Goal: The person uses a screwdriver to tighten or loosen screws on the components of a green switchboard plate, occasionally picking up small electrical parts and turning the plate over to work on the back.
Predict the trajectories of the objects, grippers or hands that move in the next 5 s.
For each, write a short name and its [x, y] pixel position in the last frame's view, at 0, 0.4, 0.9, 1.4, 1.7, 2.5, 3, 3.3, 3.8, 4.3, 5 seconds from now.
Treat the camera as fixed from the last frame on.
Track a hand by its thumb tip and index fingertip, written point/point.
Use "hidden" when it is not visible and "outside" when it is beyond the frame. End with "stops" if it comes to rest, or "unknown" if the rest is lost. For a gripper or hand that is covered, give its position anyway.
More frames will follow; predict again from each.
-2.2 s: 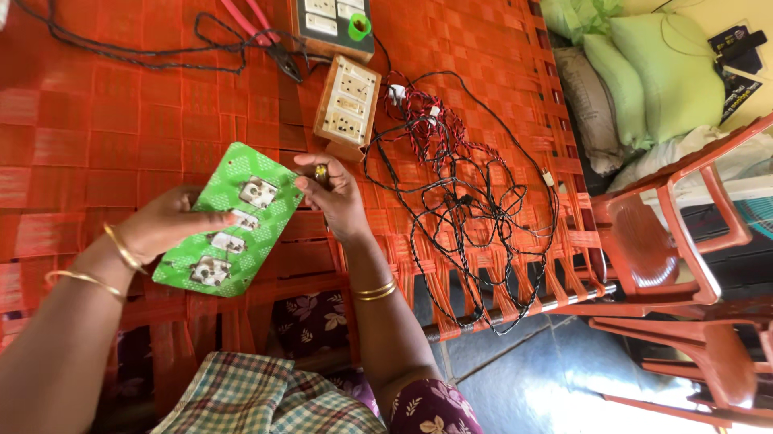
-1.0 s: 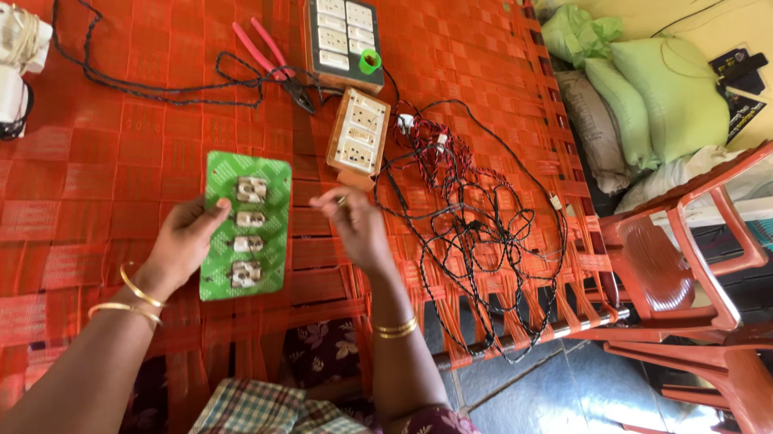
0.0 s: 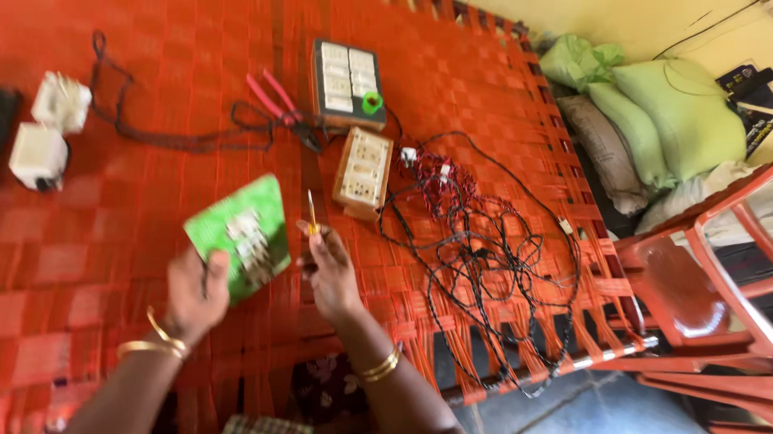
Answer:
yellow-handled screwdriver: [313, 225] [292, 227] [321, 237] [292, 263] [297, 268] [295, 271] [300, 275] [300, 275] [300, 274] [297, 273] [290, 266]
left hand: [223, 253]/[229, 236] [241, 256]/[244, 261] [227, 249]/[220, 214] [238, 250]/[226, 215] [242, 250]/[233, 217] [243, 250]/[234, 218] [243, 254]/[241, 222] [241, 255]/[242, 224] [240, 256]/[240, 223] [241, 253]/[238, 220] [240, 249]/[234, 217]
right hand: [319, 238]/[312, 235] [297, 237]/[292, 233] [327, 246]/[320, 226] [308, 265]/[292, 250] [311, 259]/[284, 251] [307, 261]/[282, 253] [311, 261]/[283, 262] [312, 261]/[284, 263] [310, 261]/[282, 261] [308, 260]/[281, 261] [296, 269]/[281, 252]

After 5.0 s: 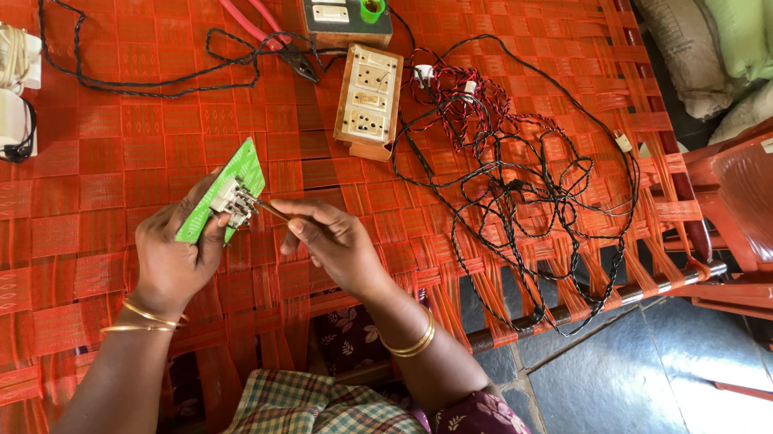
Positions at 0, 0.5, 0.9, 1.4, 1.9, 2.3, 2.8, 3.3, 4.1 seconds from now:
yellow-handled screwdriver: [289, 221] [285, 218] [276, 207] [296, 218] [294, 230] [293, 231] [295, 233] [289, 223] [274, 205]

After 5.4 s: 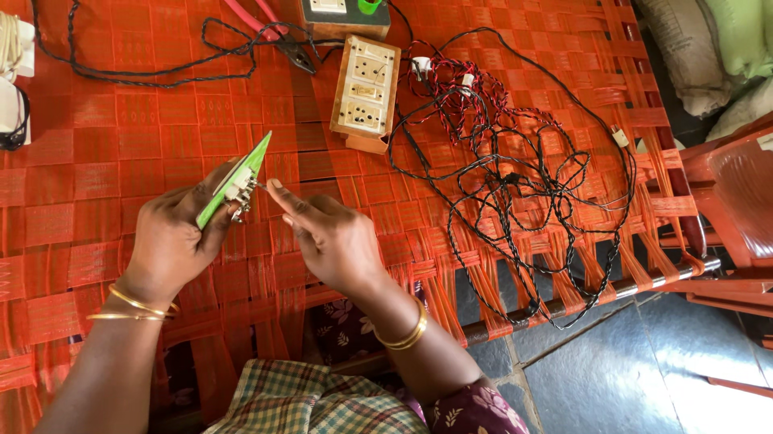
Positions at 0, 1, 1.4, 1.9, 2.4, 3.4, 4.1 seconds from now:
green switchboard plate: [237, 181] [191, 176] [236, 214] [251, 233] stops
yellow-handled screwdriver: [266, 188] [292, 191] [337, 178] [333, 195] [298, 185] [335, 163] [277, 211]
left hand: [231, 206]/[231, 161] [191, 195]/[192, 179] [206, 182]/[228, 180] [239, 212]/[202, 187] [123, 181]/[223, 164] [99, 207]/[180, 142] [146, 185]/[180, 154]
right hand: [297, 222]/[272, 182] [291, 201]/[295, 173] [336, 193]/[332, 139] [333, 181]/[322, 161] [286, 207]/[278, 196] [320, 189]/[316, 177] [269, 241]/[279, 234]

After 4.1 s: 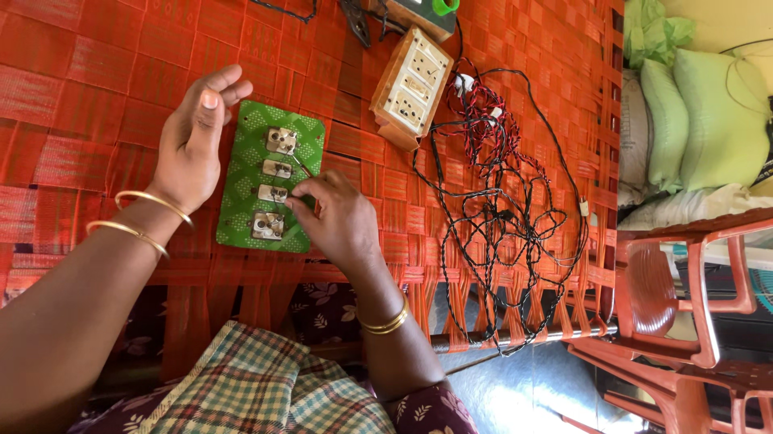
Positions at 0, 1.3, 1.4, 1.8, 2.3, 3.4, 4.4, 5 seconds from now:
green switchboard plate: [273, 178] [273, 178] [273, 178] [273, 178] [282, 175] stops
yellow-handled screwdriver: [309, 174] [325, 169] [336, 159] [339, 154] [341, 162] [344, 162] [337, 156] [340, 162]
left hand: [209, 95]/[235, 72] [203, 93]/[232, 72] [207, 93]/[231, 69] [250, 133]/[237, 103] [269, 146]/[244, 114] [271, 150]/[263, 114] stops
right hand: [291, 201]/[301, 197] [305, 191]/[313, 192] [318, 181]/[319, 184] [319, 179]/[315, 169] [318, 181]/[317, 175] [319, 179]/[322, 175] [312, 179]/[313, 167] [310, 175]/[320, 173]

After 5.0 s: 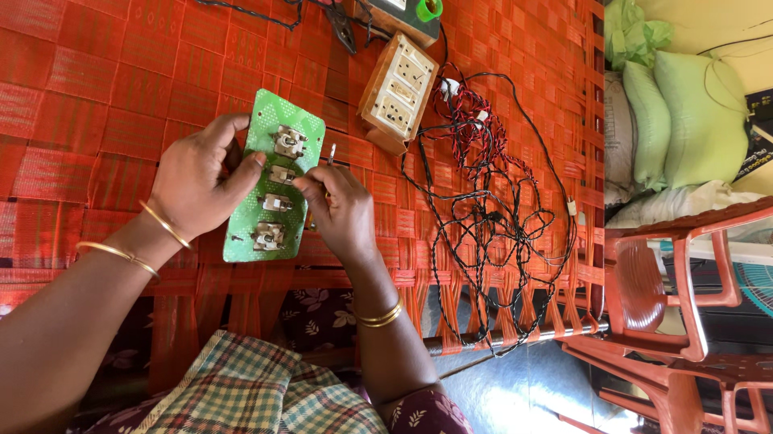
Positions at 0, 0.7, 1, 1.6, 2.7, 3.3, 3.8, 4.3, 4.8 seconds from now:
green switchboard plate: [275, 180] [277, 181] [277, 181] [269, 173] [168, 112] [241, 163] [245, 183] [284, 164] [285, 160]
yellow-handled screwdriver: [329, 166] [329, 163] [331, 180] [387, 192] [358, 151] [339, 140] [363, 151] [354, 135] [346, 136]
left hand: [262, 156]/[252, 124] [262, 161]/[254, 127] [262, 160]/[253, 127] [247, 142]/[242, 128] [103, 72]/[98, 65] [216, 120]/[209, 99] [237, 139]/[240, 150] [261, 136]/[273, 142] [269, 131]/[278, 126]
right hand: [299, 180]/[310, 178] [302, 187]/[305, 179] [320, 167]/[317, 181] [399, 158]/[389, 162] [345, 164]/[340, 146] [317, 160]/[321, 157] [335, 161]/[340, 160] [324, 151]/[330, 147] [313, 151]/[318, 144]

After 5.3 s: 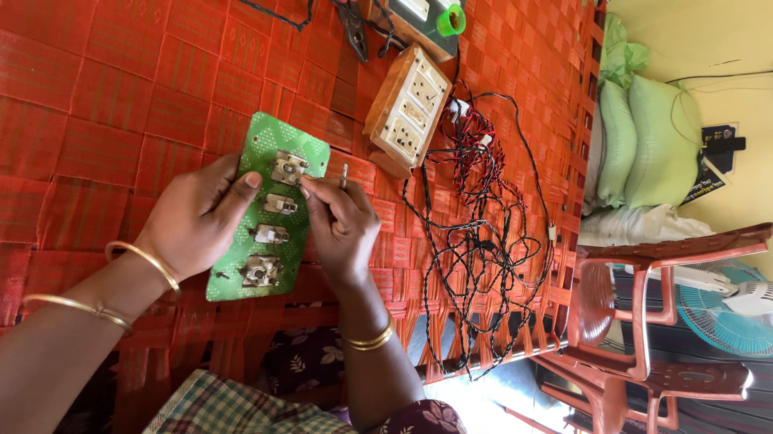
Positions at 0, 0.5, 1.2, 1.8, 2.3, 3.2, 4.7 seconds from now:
green switchboard plate: [272, 210] [270, 216] [270, 218] [269, 217] [270, 219] [221, 261] [215, 274]
yellow-handled screwdriver: [343, 182] [340, 181] [343, 180] [351, 177] [353, 178] [374, 212] [310, 213]
left hand: [258, 178]/[262, 172] [255, 181]/[256, 185] [257, 185]/[258, 183] [256, 185]/[256, 188] [256, 186]/[261, 183] [223, 216]/[226, 187] [252, 216]/[254, 194]
right hand: [309, 191]/[307, 180] [306, 193]/[308, 176] [305, 194]/[309, 185] [315, 193]/[318, 186] [325, 191]/[318, 181] [335, 216]/[373, 178] [290, 224]/[358, 186]

